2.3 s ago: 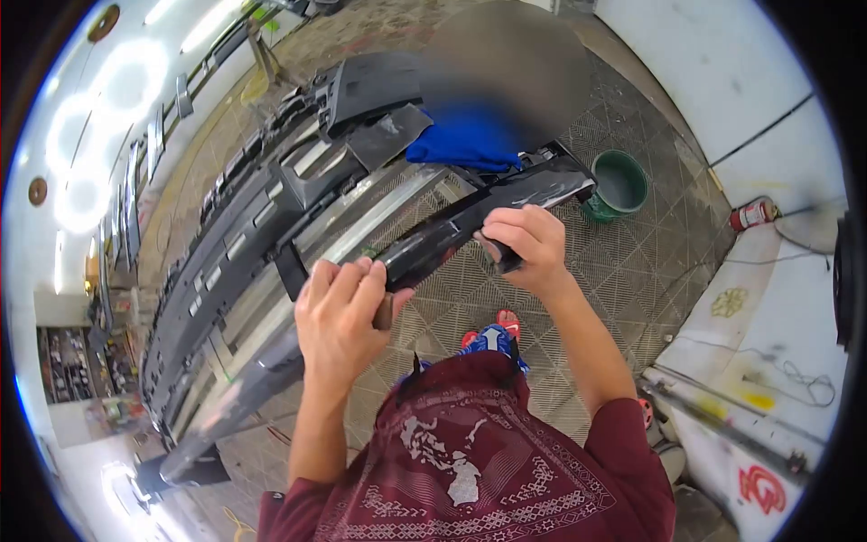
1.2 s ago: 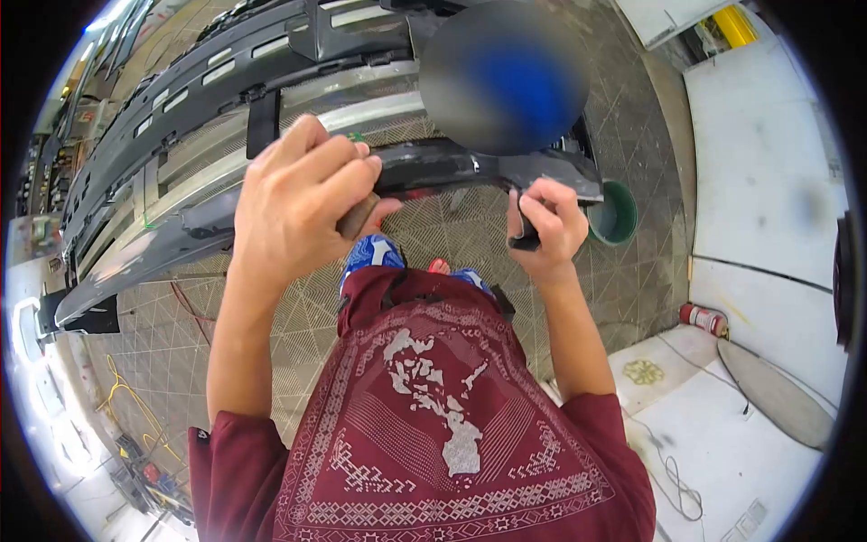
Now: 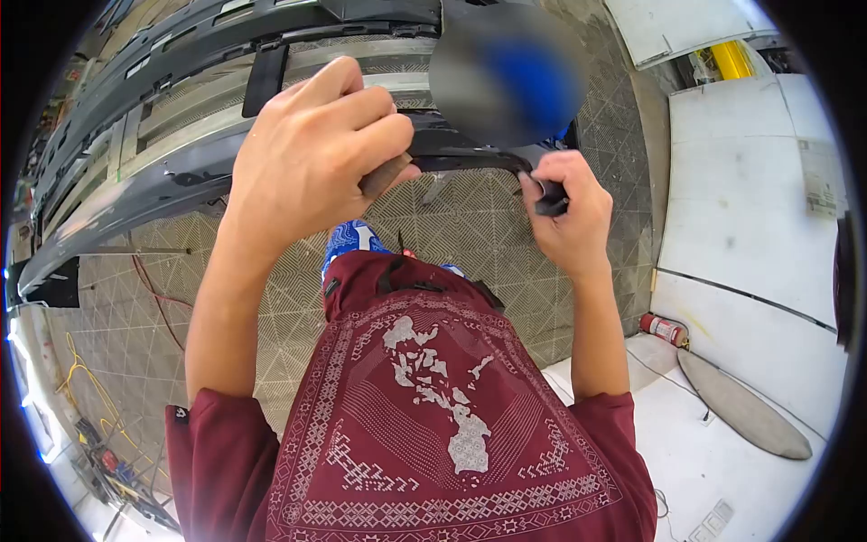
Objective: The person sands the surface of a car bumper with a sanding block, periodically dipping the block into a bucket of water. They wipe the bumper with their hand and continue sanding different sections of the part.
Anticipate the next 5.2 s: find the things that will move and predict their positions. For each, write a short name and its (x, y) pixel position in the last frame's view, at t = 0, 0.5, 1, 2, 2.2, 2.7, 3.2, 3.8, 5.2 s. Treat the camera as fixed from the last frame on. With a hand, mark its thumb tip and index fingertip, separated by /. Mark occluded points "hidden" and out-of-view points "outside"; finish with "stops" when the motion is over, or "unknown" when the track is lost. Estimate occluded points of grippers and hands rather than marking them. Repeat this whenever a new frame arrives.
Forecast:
brown sanding block: (385, 175) (390, 172) (389, 172) (388, 167) (390, 166) (388, 168) (383, 172) (382, 167) (503, 251)
folded black sandpaper: (549, 198) (555, 200) (567, 188) (565, 204) (584, 219) (561, 208) (568, 195) (572, 182) (594, 220)
left hand: (410, 174)/(400, 124) (398, 171)/(387, 131) (401, 168)/(383, 133) (406, 174)/(394, 130) (405, 173)/(392, 131) (410, 169)/(403, 126) (405, 165)/(407, 124) (403, 166)/(404, 122) (501, 223)/(557, 194)
right hand: (522, 174)/(540, 169) (520, 170)/(542, 171) (523, 169)/(540, 164) (530, 182)/(559, 186) (548, 196)/(574, 198) (525, 179)/(548, 175) (526, 171)/(542, 166) (530, 171)/(543, 167) (569, 199)/(586, 201)

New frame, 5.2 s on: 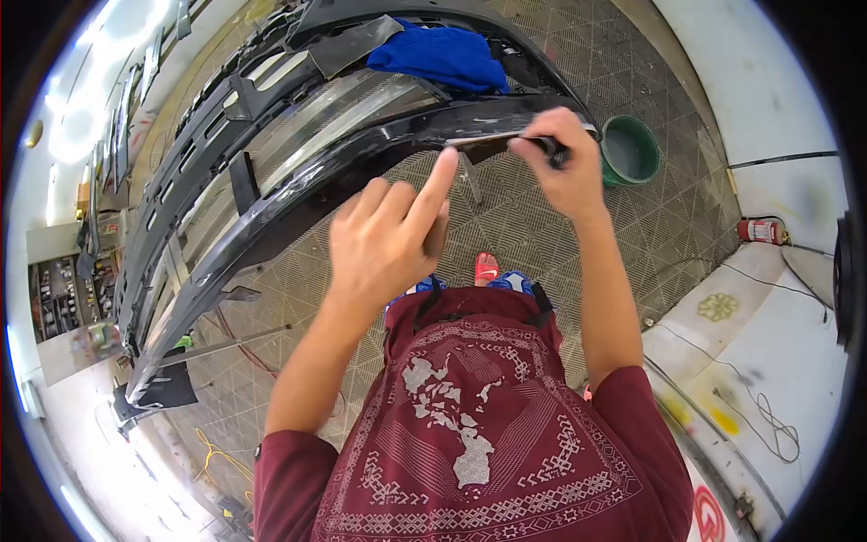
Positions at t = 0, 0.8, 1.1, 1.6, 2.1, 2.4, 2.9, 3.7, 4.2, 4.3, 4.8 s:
brown sanding block: (436, 234) (480, 239) (313, 210) (275, 222) (270, 221) (270, 218) (269, 217) (267, 215) (271, 216) (271, 217) (278, 217)
folded black sandpaper: (551, 149) (551, 198) (484, 179) (477, 181) (481, 176) (468, 182) (479, 178) (471, 177) (483, 168) (472, 173) (490, 166)
left hand: (434, 208)/(448, 154) (470, 216)/(495, 174) (340, 175)/(330, 137) (312, 209)/(316, 173) (310, 208)/(310, 174) (313, 206)/(311, 173) (312, 209)/(309, 176) (313, 207)/(308, 174) stops
right hand: (511, 143)/(529, 134) (523, 176)/(530, 175) (459, 149)/(465, 154) (473, 144)/(468, 158) (468, 142)/(459, 158) (475, 140)/(465, 157) (477, 141)/(469, 157) (468, 140)/(464, 159) (462, 136)/(463, 160) stops

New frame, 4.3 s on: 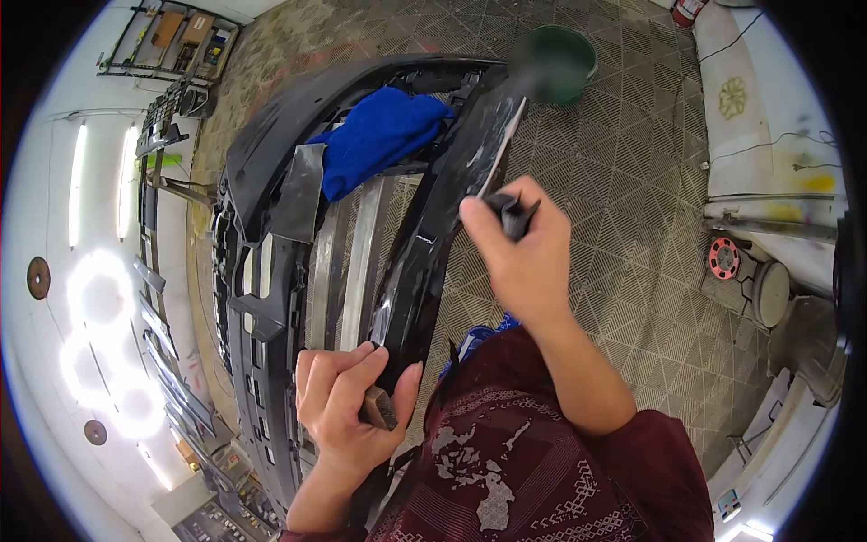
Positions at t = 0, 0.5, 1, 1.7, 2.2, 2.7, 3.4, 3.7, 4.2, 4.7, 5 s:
brown sanding block: (379, 408) (386, 404) (402, 408) (536, 233) (527, 252) (545, 190) (594, 144) (571, 164) (571, 131) (601, 120) (509, 129)
folded black sandpaper: (511, 215) (519, 195) (511, 208) (623, 127) (623, 120) (629, 126) (655, 143) (669, 140) (694, 136) (658, 130) (577, 98)
left hand: (412, 364)/(384, 351) (408, 361)/(381, 352) (410, 367)/(385, 355) (534, 237)/(470, 169) (505, 249)/(446, 201) (533, 203)/(486, 135) (591, 154)/(542, 94) (571, 168)/(507, 125) (570, 137)/(523, 84) (586, 101)/(588, 83) (522, 131)/(498, 97)
right hand: (472, 191)/(493, 209) (472, 196)/(494, 210) (475, 178)/(495, 194) (592, 121)/(611, 136) (595, 117)/(613, 129) (602, 123)/(619, 136) (632, 136)/(643, 149) (649, 130)/(657, 146) (677, 122)/(682, 139) (647, 114)/(644, 119) (563, 82)/(563, 94)

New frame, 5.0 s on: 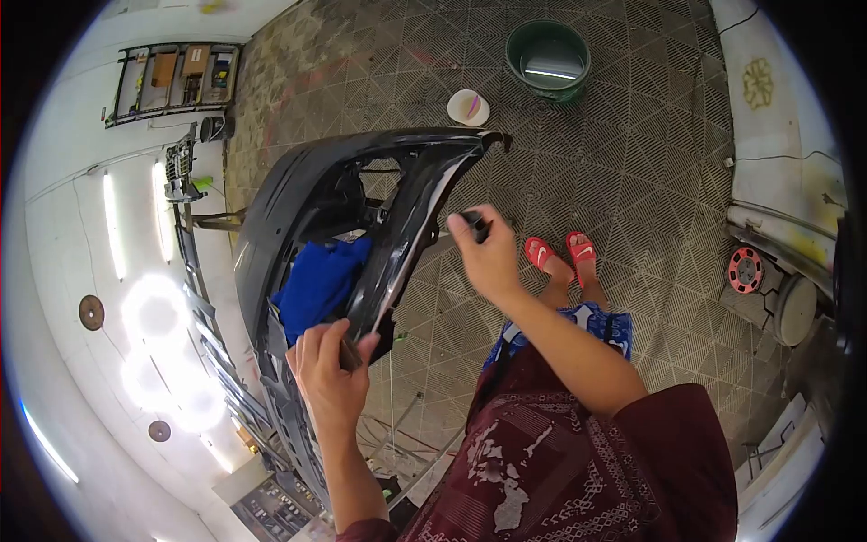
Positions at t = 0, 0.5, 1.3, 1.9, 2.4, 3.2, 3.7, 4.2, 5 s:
folded black sandpaper: (474, 225) (449, 236) (451, 215) (450, 232) (477, 178) (487, 148) (481, 157) (475, 164) (491, 163)
left hand: (371, 337)/(344, 321) (374, 342)/(361, 320) stops
right hand: (452, 216)/(462, 219) (431, 209)/(440, 214) (428, 208)/(437, 214) (431, 209)/(438, 215) (455, 167)/(462, 173) (466, 147)/(478, 151) (459, 157)/(474, 160) (458, 152)/(471, 153) (476, 144)/(482, 155)

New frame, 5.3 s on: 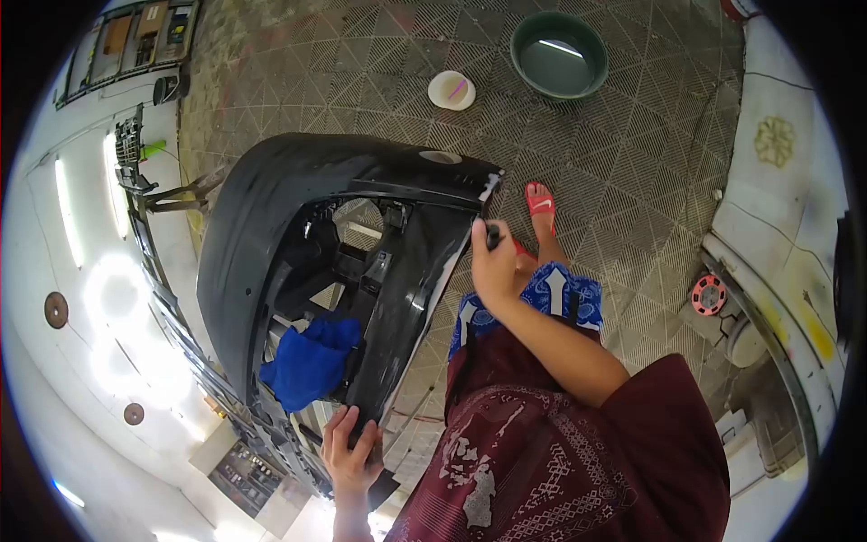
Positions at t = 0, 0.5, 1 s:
brown sanding block: (375, 453) (364, 468) (466, 475)
folded black sandpaper: (492, 236) (506, 294) (562, 338)
left hand: (374, 430)/(371, 421) (368, 451)/(359, 448) (470, 465)/(461, 466)
right hand: (471, 225)/(475, 233) (481, 284)/(488, 278) (553, 344)/(564, 317)

